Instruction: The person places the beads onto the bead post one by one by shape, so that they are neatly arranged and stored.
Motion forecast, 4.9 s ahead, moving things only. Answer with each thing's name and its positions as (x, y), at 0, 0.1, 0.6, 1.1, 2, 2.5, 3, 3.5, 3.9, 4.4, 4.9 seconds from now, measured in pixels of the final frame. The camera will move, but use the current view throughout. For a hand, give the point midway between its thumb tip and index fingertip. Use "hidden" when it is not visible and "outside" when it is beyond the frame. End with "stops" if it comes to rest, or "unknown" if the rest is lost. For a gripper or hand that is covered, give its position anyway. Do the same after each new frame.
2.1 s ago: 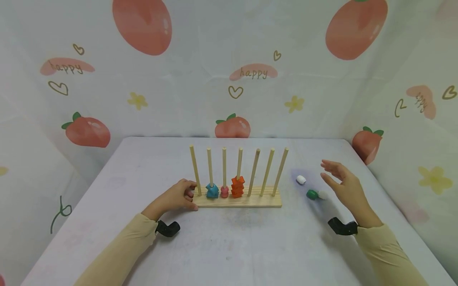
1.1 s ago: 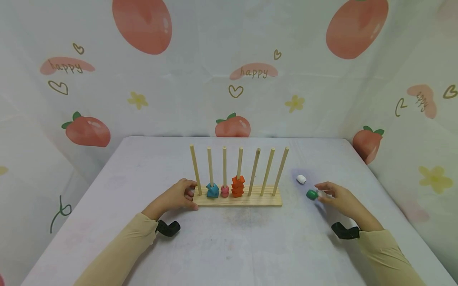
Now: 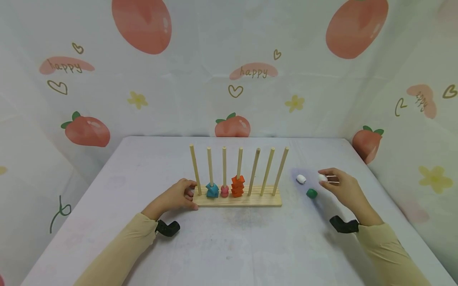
white round bead: (323, 178) (321, 176) (314, 171) (305, 165) (291, 156) (280, 148) (267, 143) (260, 143) (259, 144) (259, 146) (250, 193)
right hand: (319, 178) (318, 176) (310, 170) (302, 166) (289, 159) (278, 151) (264, 145) (256, 145) stops

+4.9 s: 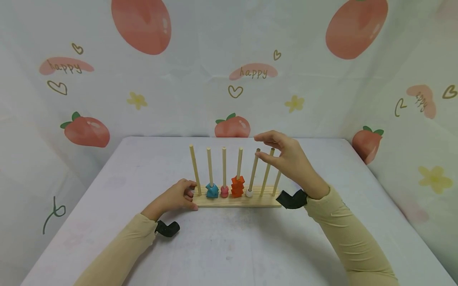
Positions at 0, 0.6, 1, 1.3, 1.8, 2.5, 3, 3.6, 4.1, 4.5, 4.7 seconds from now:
green round bead: (311, 194) (311, 194) (311, 194) (311, 194) (311, 194) (312, 194) (311, 193) (311, 187) (308, 177) (301, 168) (303, 160)
right hand: (255, 148) (266, 149) (286, 153) (303, 160) (308, 180) (309, 196) (310, 196) (308, 189) (305, 178) (297, 168) (298, 161)

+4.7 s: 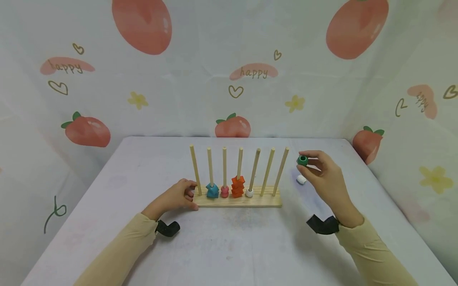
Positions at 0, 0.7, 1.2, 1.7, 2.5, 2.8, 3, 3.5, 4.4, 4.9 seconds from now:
green round bead: (303, 160) (280, 148) (268, 143) (263, 145) (260, 146) (255, 166) (251, 189) stops
right hand: (298, 162) (276, 150) (265, 145) (260, 146) (257, 148) (256, 149) (256, 148) (260, 147) (304, 141) (298, 156)

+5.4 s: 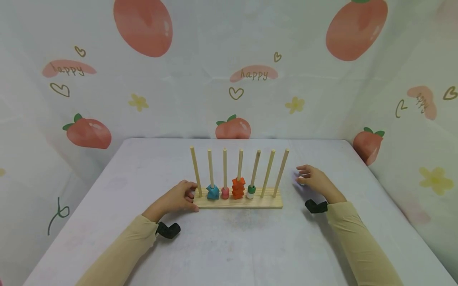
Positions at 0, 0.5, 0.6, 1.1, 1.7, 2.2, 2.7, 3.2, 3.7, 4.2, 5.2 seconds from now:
white round bead: (301, 181) (301, 179) (301, 179) (301, 179) (302, 169) (300, 159) (302, 148) (290, 150) (273, 150) (267, 148) (261, 148)
right hand: (296, 174) (295, 179) (295, 179) (297, 179) (299, 169) (296, 158) (298, 148) (287, 151) (270, 152) (265, 150) (257, 150)

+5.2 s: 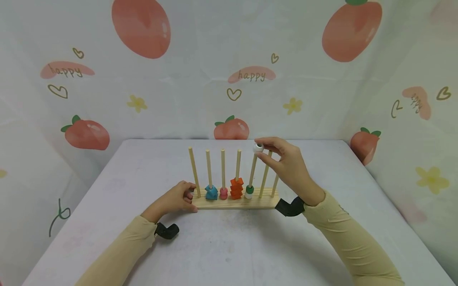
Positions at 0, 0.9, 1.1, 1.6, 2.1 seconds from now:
white round bead: (258, 148) (250, 185) stops
right hand: (255, 150) (255, 151) (255, 150) (255, 151) (273, 150)

